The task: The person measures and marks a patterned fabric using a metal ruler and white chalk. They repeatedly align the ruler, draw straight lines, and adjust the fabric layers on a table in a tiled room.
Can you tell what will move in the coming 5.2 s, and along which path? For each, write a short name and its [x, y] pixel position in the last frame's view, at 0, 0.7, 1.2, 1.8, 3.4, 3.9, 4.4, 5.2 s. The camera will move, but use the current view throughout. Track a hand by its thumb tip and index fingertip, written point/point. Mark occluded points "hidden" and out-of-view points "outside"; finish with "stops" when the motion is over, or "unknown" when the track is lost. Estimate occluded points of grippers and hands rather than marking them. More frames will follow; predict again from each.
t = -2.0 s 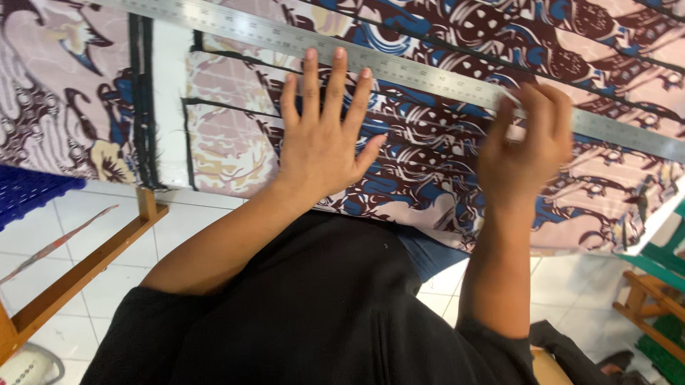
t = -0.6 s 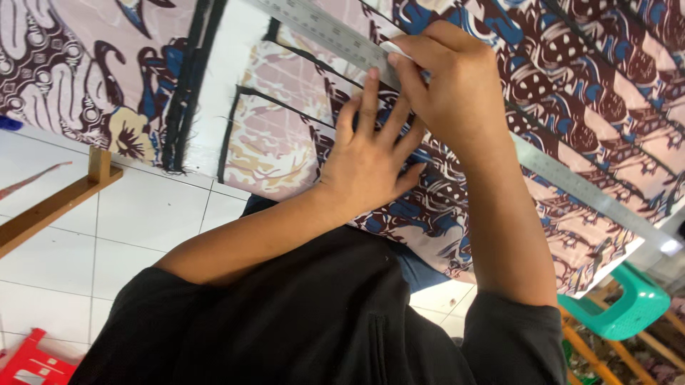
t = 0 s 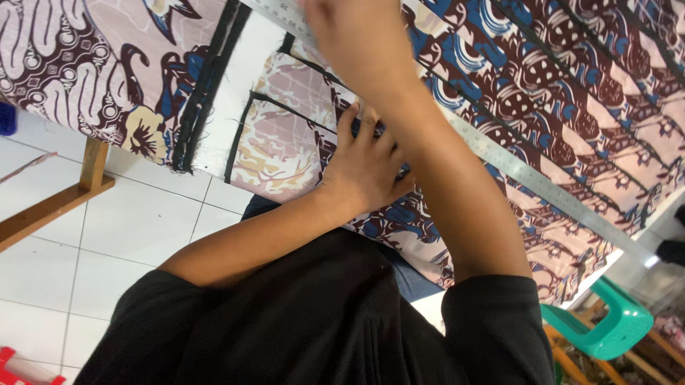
long metal ruler: [471, 137] [471, 137] [471, 137] [471, 137] [471, 137] [540, 178] [569, 214] [554, 207]
white tailor's chalk: [429, 89] [466, 112] hidden hidden hidden hidden hidden [612, 285]
left hand: [415, 177]/[411, 128] [427, 178]/[442, 128] [433, 186]/[446, 136] [418, 187]/[434, 141] [456, 197]/[461, 141] [456, 187]/[476, 138] [437, 146]/[462, 115] [424, 119]/[446, 102]
right hand: [313, 3]/outside [471, 120]/[476, 104] [518, 166]/[526, 147] [581, 214]/[584, 205] [618, 274]/[628, 275] unknown

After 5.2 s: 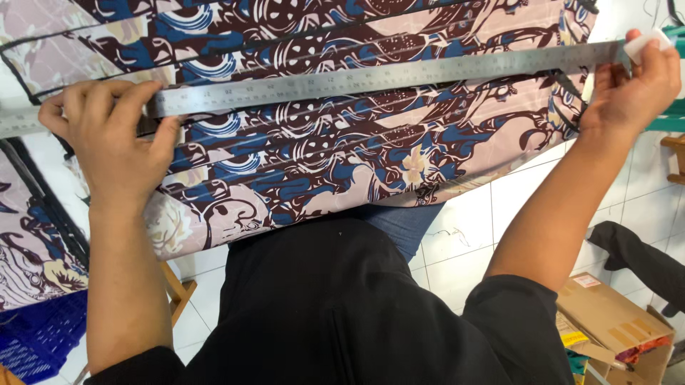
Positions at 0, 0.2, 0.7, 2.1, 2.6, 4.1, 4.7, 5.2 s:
long metal ruler: [342, 81] [345, 63] [346, 56] [308, 44] [247, 65] [339, 52] [332, 48] [330, 50]
white tailor's chalk: [646, 45] [628, 20] [482, 68] [436, 16] [424, 23] [478, 32] stops
left hand: [162, 130]/[153, 106] [158, 124]/[145, 98] [163, 148]/[142, 125] [198, 127]/[142, 88] [139, 117]/[95, 86] [186, 137]/[156, 107] [182, 146]/[152, 116] [179, 148]/[149, 116]
right hand: [651, 49]/[649, 45] [631, 13]/[635, 18] [481, 65]/[490, 47] [436, 23]/[436, 17] [420, 24]/[416, 7] [474, 31]/[475, 19] [470, 33]/outside [471, 32]/[473, 17]

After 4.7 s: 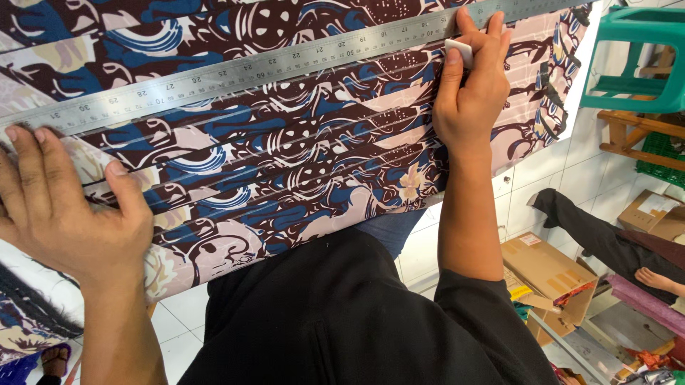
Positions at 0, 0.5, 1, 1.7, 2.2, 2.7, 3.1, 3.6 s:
long metal ruler: [300, 60] [298, 61] [320, 57] [248, 66] [187, 86] [177, 81] [180, 76] [180, 76]
white tailor's chalk: [459, 51] [459, 54] [463, 50] [456, 39] [450, 38] [445, 33] [438, 30] [307, 23]
left hand: [107, 189]/[50, 152] [104, 195]/[47, 156] [109, 194]/[58, 163] [95, 181]/[27, 149] [93, 179]/[21, 156] [88, 179]/[7, 155] [125, 169]/[45, 130] [123, 170]/[24, 142]
right hand: [455, 51]/[489, 13] [457, 51]/[458, 33] [462, 45]/[463, 40] [453, 36]/[457, 19] [445, 33]/[448, 23] [440, 27]/[443, 17] [435, 27]/[439, 7] [307, 34]/[296, 22]

